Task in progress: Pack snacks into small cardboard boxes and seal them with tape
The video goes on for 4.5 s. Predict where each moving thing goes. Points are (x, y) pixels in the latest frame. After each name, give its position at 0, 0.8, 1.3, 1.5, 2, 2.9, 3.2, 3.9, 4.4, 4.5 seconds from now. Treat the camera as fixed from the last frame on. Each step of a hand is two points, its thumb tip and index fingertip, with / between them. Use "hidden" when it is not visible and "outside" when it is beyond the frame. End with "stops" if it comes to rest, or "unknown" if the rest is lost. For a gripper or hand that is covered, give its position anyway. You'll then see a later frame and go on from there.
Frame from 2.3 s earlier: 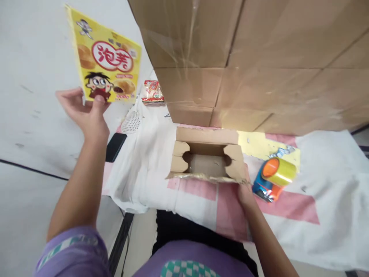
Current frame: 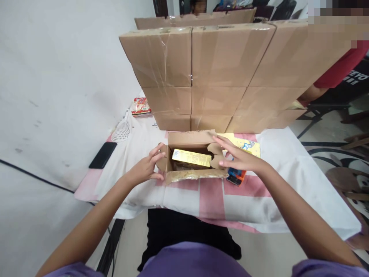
orange and blue tape dispenser with yellow tape: (236, 172) (236, 172) (237, 168) (236, 167) (241, 190) (246, 188) (244, 181) (240, 165) stops
strip of clear tape: hidden hidden hidden hidden hidden hidden (196, 198) (202, 191) (200, 182) (200, 174)
left hand: (164, 182)/(165, 154) (179, 167)/(185, 161) (187, 168)/(193, 163) (189, 169)/(194, 162) (236, 217)/(233, 202) (229, 210)/(229, 219) (197, 187)/(198, 190) (204, 184)/(205, 184) (202, 185)/(197, 173) (199, 180)/(195, 171)
right hand: (219, 162)/(213, 138) (215, 158)/(212, 150) (240, 160)/(245, 158) (233, 165)/(232, 161) (255, 198)/(234, 186) (272, 178)/(249, 180) unknown

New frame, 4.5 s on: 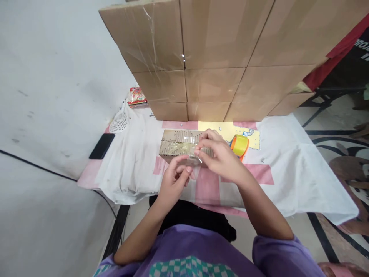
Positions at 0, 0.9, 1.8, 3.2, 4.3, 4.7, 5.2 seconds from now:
strip of clear tape: (193, 160) (195, 147) hidden hidden hidden hidden hidden
small white and blue sticker: hidden hidden hidden (255, 132) (213, 155) (210, 155) hidden
left hand: (190, 166)/(188, 158) (193, 153)/(197, 152) (189, 167)/(188, 155) (251, 137)/(247, 136) (169, 131)/(162, 133) (168, 134)/(165, 144) (169, 133)/(166, 142)
right hand: (197, 151)/(196, 156) (194, 137)/(194, 140) (264, 136)/(261, 136) (264, 130)/(260, 133) (220, 152)/(219, 157) (215, 153)/(215, 152) (207, 175)/(216, 153)

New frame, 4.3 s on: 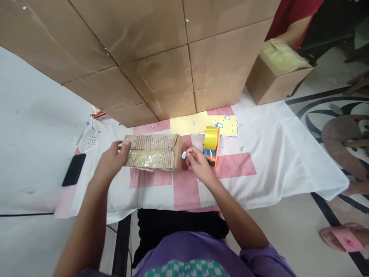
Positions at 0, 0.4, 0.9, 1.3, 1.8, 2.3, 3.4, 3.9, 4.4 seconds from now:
small cardboard box with torn corrugated flaps: (155, 152) (154, 154) (155, 155) (167, 154) (294, 113) (258, 87) stops
small cardboard box with glossy taped flaps: hidden hidden hidden hidden hidden (69, 100) (40, 91) (108, 164) (147, 166)
small white and blue sticker: (184, 155) (183, 155) hidden hidden hidden (264, 97) stops
left hand: (127, 141)/(124, 144) (127, 145)/(130, 155) (128, 143)/(132, 152) (105, 156)/(132, 153) (143, 167)/(150, 166) (113, 149)/(111, 142) (50, 110)/(45, 109) (81, 197)/(90, 189) (116, 191)/(125, 182)
right hand: (185, 153)/(187, 158) (182, 155)/(184, 152) (179, 180)/(181, 155) (186, 186)/(215, 144) (278, 140)/(364, 127) (245, 101)/(281, 75) unknown

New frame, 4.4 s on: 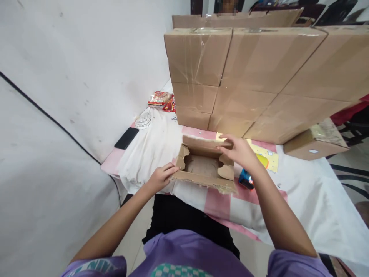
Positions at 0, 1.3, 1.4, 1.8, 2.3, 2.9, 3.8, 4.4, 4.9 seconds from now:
red and clear rice cracker bag: (159, 99) (152, 94) (147, 90) (197, 124) (214, 148) (218, 147) (203, 157) (213, 161) (209, 162)
left hand: (172, 172)/(181, 168) (152, 97)/(151, 98) (144, 99)/(141, 99) (162, 133)/(155, 126) unknown

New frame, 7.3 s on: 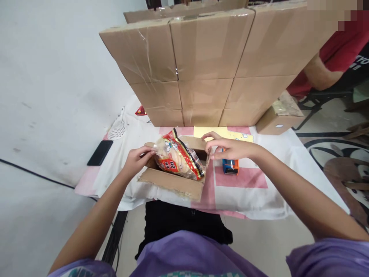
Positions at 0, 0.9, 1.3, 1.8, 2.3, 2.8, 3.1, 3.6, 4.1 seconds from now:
small cardboard box with glossy taped flaps: (176, 169) (178, 170) (176, 170) (174, 165) (177, 170) (184, 162) (186, 165) (186, 166) (183, 153)
orange and blue tape dispenser with yellow tape: (231, 162) (231, 162) (231, 162) (231, 162) (231, 162) (231, 162) (231, 162) (231, 162) (230, 154)
red and clear rice cracker bag: (178, 155) (180, 148) (184, 165) (179, 164) (179, 164) (179, 164) hidden hidden hidden
left hand: (153, 152)/(155, 152) (152, 148)/(153, 148) (165, 165)/(164, 168) (140, 161)/(145, 148) (156, 152)/(163, 147) (154, 181)/(158, 164) (161, 167)/(155, 154) (189, 178)/(190, 160) (189, 167)/(191, 151)
right hand: (211, 157)/(206, 157) (217, 164)/(209, 165) (215, 162)/(210, 162) (203, 159)/(203, 139) (198, 162)/(195, 146) (205, 150)/(211, 134) (214, 151)/(207, 145) (222, 157)/(218, 151) (229, 154)/(229, 149)

